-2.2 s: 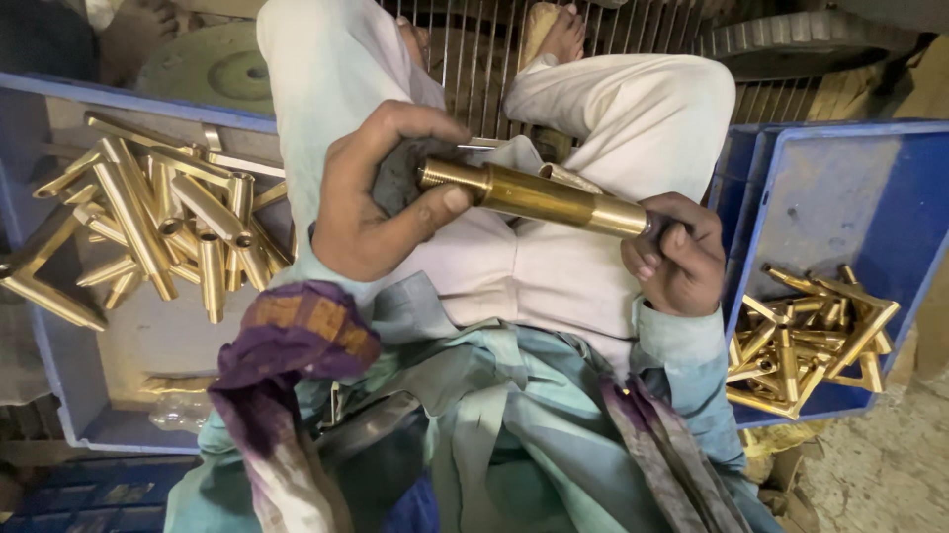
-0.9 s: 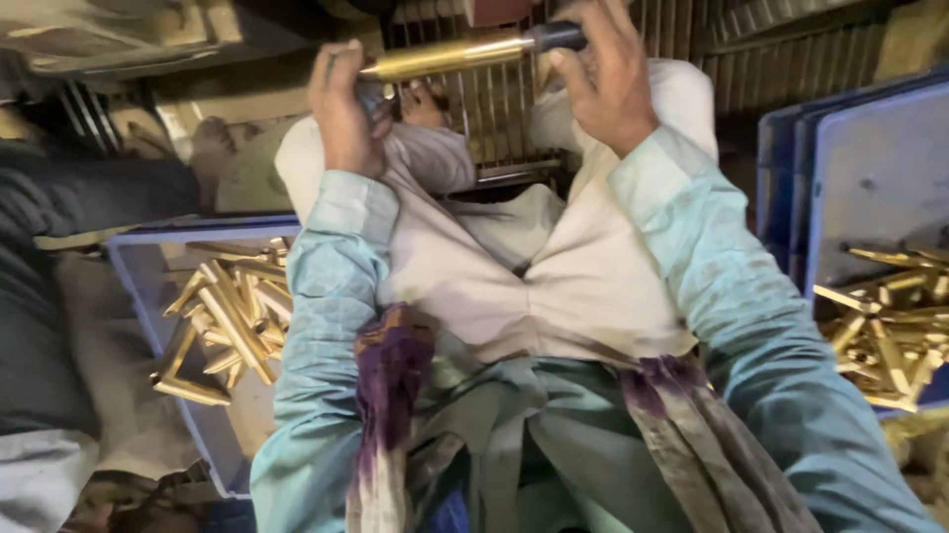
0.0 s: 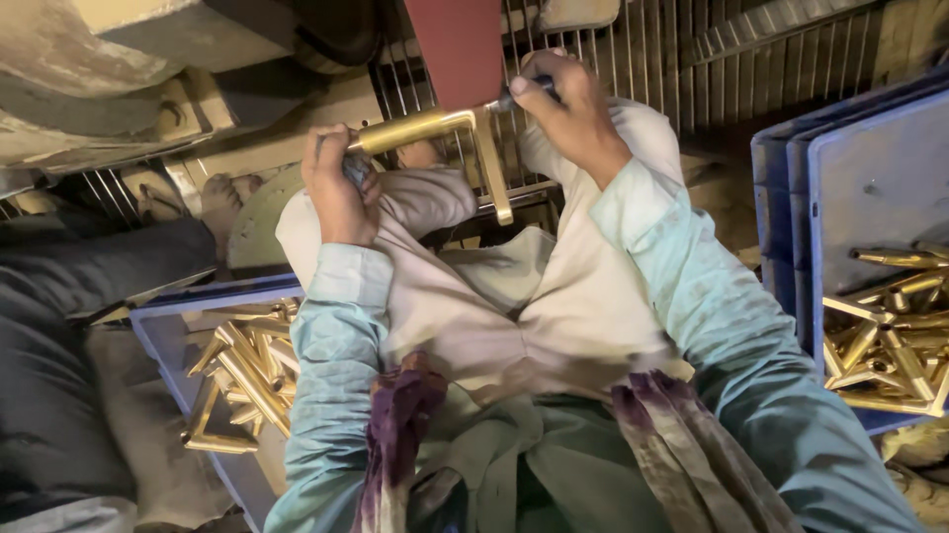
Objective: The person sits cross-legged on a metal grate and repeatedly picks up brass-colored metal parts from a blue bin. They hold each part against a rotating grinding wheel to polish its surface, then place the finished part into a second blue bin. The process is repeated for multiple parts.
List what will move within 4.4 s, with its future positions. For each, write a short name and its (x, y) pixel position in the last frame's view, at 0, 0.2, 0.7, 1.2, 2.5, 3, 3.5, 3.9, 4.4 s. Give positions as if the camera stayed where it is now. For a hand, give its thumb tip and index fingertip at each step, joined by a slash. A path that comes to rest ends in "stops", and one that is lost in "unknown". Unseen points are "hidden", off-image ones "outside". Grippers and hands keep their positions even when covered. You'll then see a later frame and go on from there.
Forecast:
L-shaped brass faucet spout: (420, 129) (420, 119) (420, 119) (418, 124) (432, 122) (429, 119) (418, 126) (427, 116) (490, 111)
gray cloth pad: (356, 167) (355, 161) (352, 162) (353, 155) (361, 157) (357, 155) (341, 163) (352, 152) (401, 141)
black-handled mandrel tool: (526, 92) (518, 86) (534, 90) (520, 95) (548, 96) (525, 94) (533, 103) (549, 97) (605, 102)
left hand: (337, 130)/(344, 140) (334, 120)/(340, 134) (328, 121)/(335, 130) (338, 115)/(339, 130) (324, 118)/(346, 128) (321, 111)/(336, 126) (298, 118)/(321, 129) (310, 109)/(332, 122) (371, 102)/(387, 114)
right hand: (513, 86)/(521, 91) (514, 63)/(517, 84) (526, 104)/(530, 84) (524, 77)/(528, 92) (534, 90)/(542, 89) (530, 67)/(540, 86) (525, 110)/(531, 88) (526, 60)/(535, 87) (587, 119)/(595, 91)

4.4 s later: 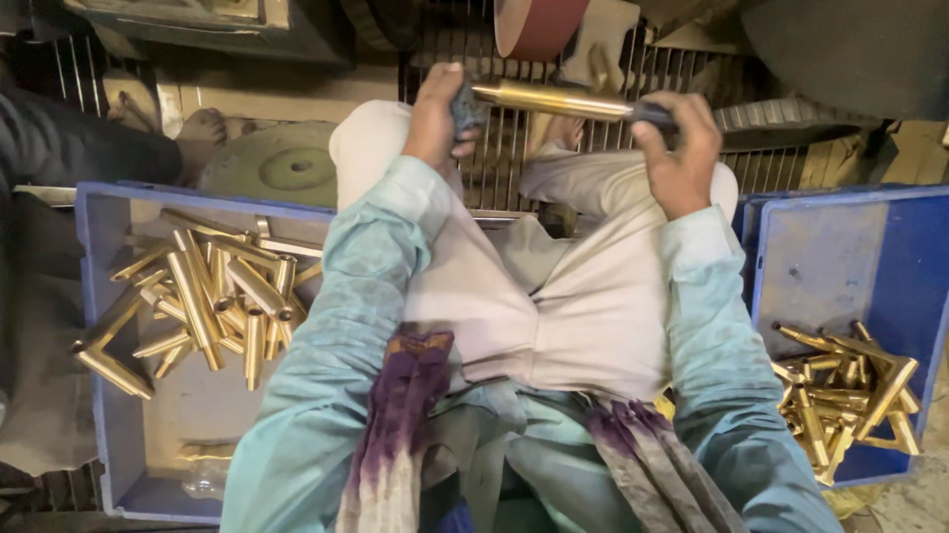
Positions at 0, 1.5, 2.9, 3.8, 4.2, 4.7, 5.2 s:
L-shaped brass faucet spout: (556, 101) (556, 77) (523, 86) (519, 88) (471, 204) (247, 269) (275, 319)
gray cloth pad: (466, 110) (466, 87) (444, 95) (440, 100) (356, 160) (108, 327) (239, 401)
black-handled mandrel tool: (652, 116) (663, 84) (612, 90) (622, 100) (573, 258) (579, 246) (575, 234)
left hand: (453, 66)/(462, 82) (453, 44)/(461, 59) (428, 51)/(441, 66) (425, 48)/(436, 68) (384, 141)/(372, 139) (123, 300)/(112, 305) (254, 377)/(238, 389)
right hand: (635, 126)/(646, 106) (646, 95)/(660, 73) (622, 75)/(616, 81) (621, 98)/(618, 99) (551, 263)/(559, 233) (573, 253)/(565, 235) (573, 244)/(566, 233)

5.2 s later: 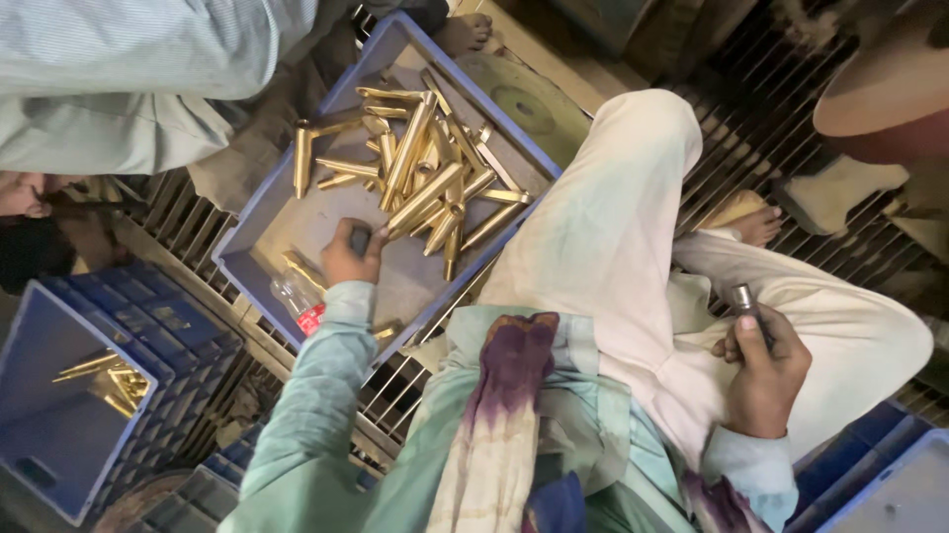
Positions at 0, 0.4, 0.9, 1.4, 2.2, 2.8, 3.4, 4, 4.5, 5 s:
gray cloth pad: (359, 240) (450, 224) (701, 285) (691, 265) (670, 239) (684, 228) stops
black-handled mandrel tool: (750, 314) (769, 336) (750, 321) (733, 312) (698, 280) (706, 272) (709, 272) (713, 273) (821, 403) hidden
left hand: (382, 230)/(364, 230) (475, 217)/(466, 199) (706, 310)/(734, 274) (696, 292)/(708, 261) (681, 262)/(687, 246) (693, 251)/(698, 235) (693, 249)/(699, 235) (696, 248)/(701, 234) stops
right hand: (744, 321)/(739, 308) (745, 322)/(764, 313) (728, 307)/(728, 309) (711, 304)/(713, 297) (681, 281)/(693, 274) (690, 274)/(700, 267) (691, 275)/(703, 264) (695, 272)/(706, 264) (826, 370)/(828, 361) outside

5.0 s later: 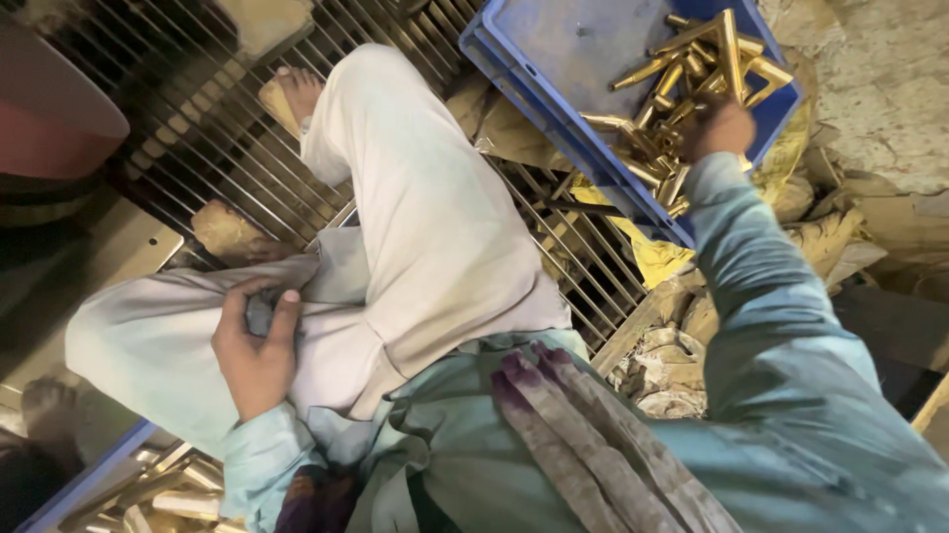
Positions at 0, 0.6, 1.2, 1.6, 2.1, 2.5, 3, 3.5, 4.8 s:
L-shaped brass faucet spout: (682, 175) (727, 166) (730, 70) (304, 284) (72, 424) (92, 393) (99, 388) (109, 381) (119, 372)
gray cloth pad: (259, 312) (264, 297) (253, 298) (230, 324) (216, 335) (222, 325) (225, 325) (231, 323) (226, 332)
black-handled mandrel tool: hidden hidden (770, 123) (453, 235) (277, 271) (296, 260) (301, 259) (309, 264) (327, 255)
left hand: (290, 296)/(272, 285) (295, 278)/(277, 266) (297, 310)/(245, 270) (256, 345)/(224, 285) (164, 309)/(189, 290) (166, 300)/(189, 284) (170, 300)/(194, 284) (182, 296)/(198, 281) (187, 305)/(194, 292)
right hand: (695, 118)/(690, 99) (706, 133)/(721, 116) (726, 132)/(749, 128) (415, 254)/(391, 221) (277, 298)/(240, 252) (300, 283)/(279, 252) (304, 281)/(284, 249) (302, 287)/(284, 254) (310, 233)/(330, 260)

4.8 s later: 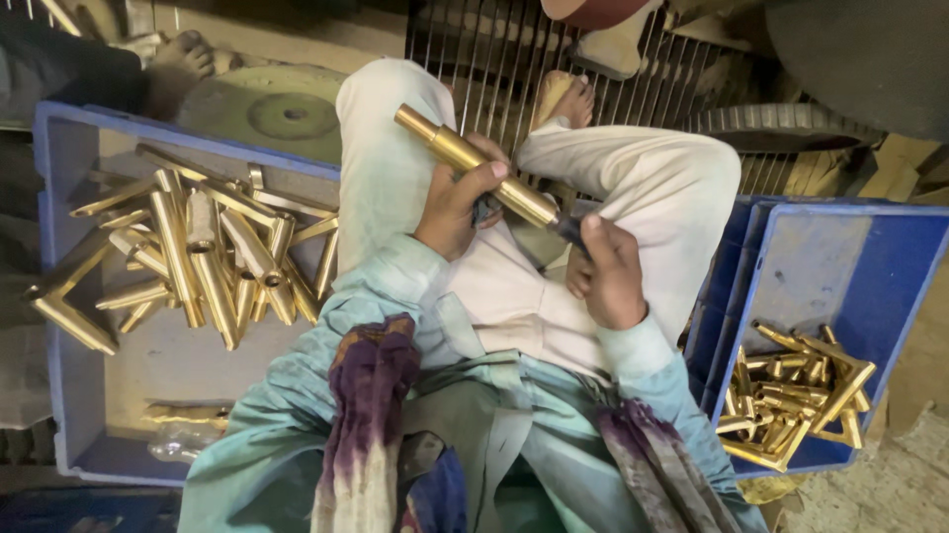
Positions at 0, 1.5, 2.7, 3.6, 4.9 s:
L-shaped brass faucet spout: (482, 167) (530, 190) (539, 120) (522, 52) (525, 44)
gray cloth pad: (483, 206) (471, 188) (427, 132) (436, 66) (435, 60)
black-handled mandrel tool: (575, 234) (616, 266) (660, 144) (618, 71) (627, 61)
left hand: (498, 169)/(498, 165) (506, 214)/(505, 155) (439, 75)/(438, 87) (437, 14)/(436, 24) (433, 7)/(432, 17)
right hand: (593, 214)/(565, 237) (623, 269)/(590, 260) (651, 155)/(665, 133) (614, 77)/(622, 61) (622, 75)/(633, 52)

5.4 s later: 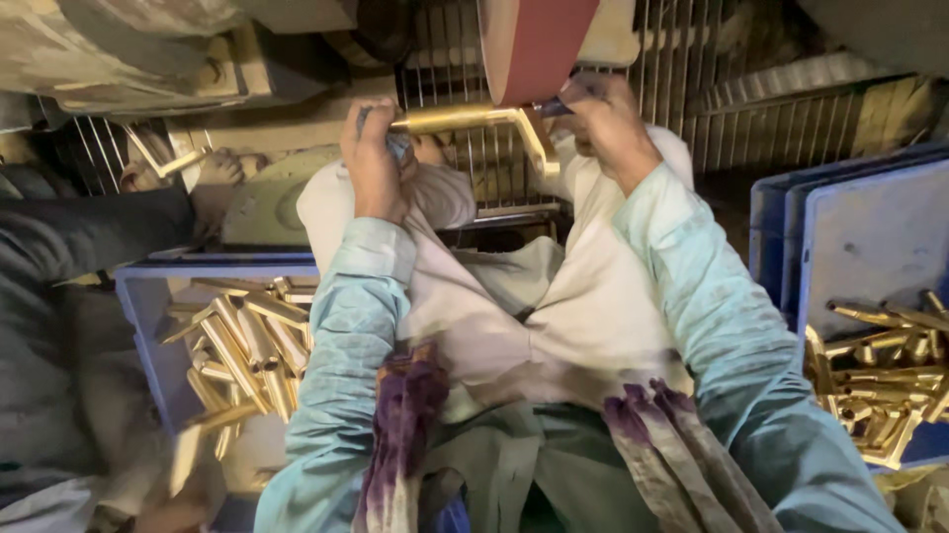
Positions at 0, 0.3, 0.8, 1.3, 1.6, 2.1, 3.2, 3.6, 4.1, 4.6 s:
L-shaped brass faucet spout: (463, 117) (467, 117) (478, 107) (476, 100) (486, 111) (484, 110) (528, 98) (524, 102) (529, 90) (525, 96)
gray cloth pad: (396, 144) (401, 144) (405, 128) (404, 125) (413, 133) (413, 131) (446, 111) (449, 117) (454, 111) (442, 115)
black-handled mandrel tool: (558, 107) (561, 106) (580, 97) (606, 86) (597, 111) (589, 102) (639, 105) (631, 103) (628, 83) (634, 93)
left hand: (385, 107)/(387, 116) (388, 96)/(390, 107) (391, 81)/(394, 94) (392, 82)/(394, 95) (401, 85)/(407, 100) (399, 90)/(405, 100) (424, 72)/(437, 87) (424, 78)/(437, 89) (429, 76)/(441, 88) (417, 72)/(427, 87)
right hand: (565, 87)/(562, 94) (566, 90)/(559, 92) (576, 92)/(573, 83) (590, 76)/(576, 88) (588, 119)/(599, 89) (583, 98)/(585, 95) (625, 116)/(640, 88) (614, 109)/(621, 92) (632, 60)/(633, 74) (621, 101)/(620, 74)

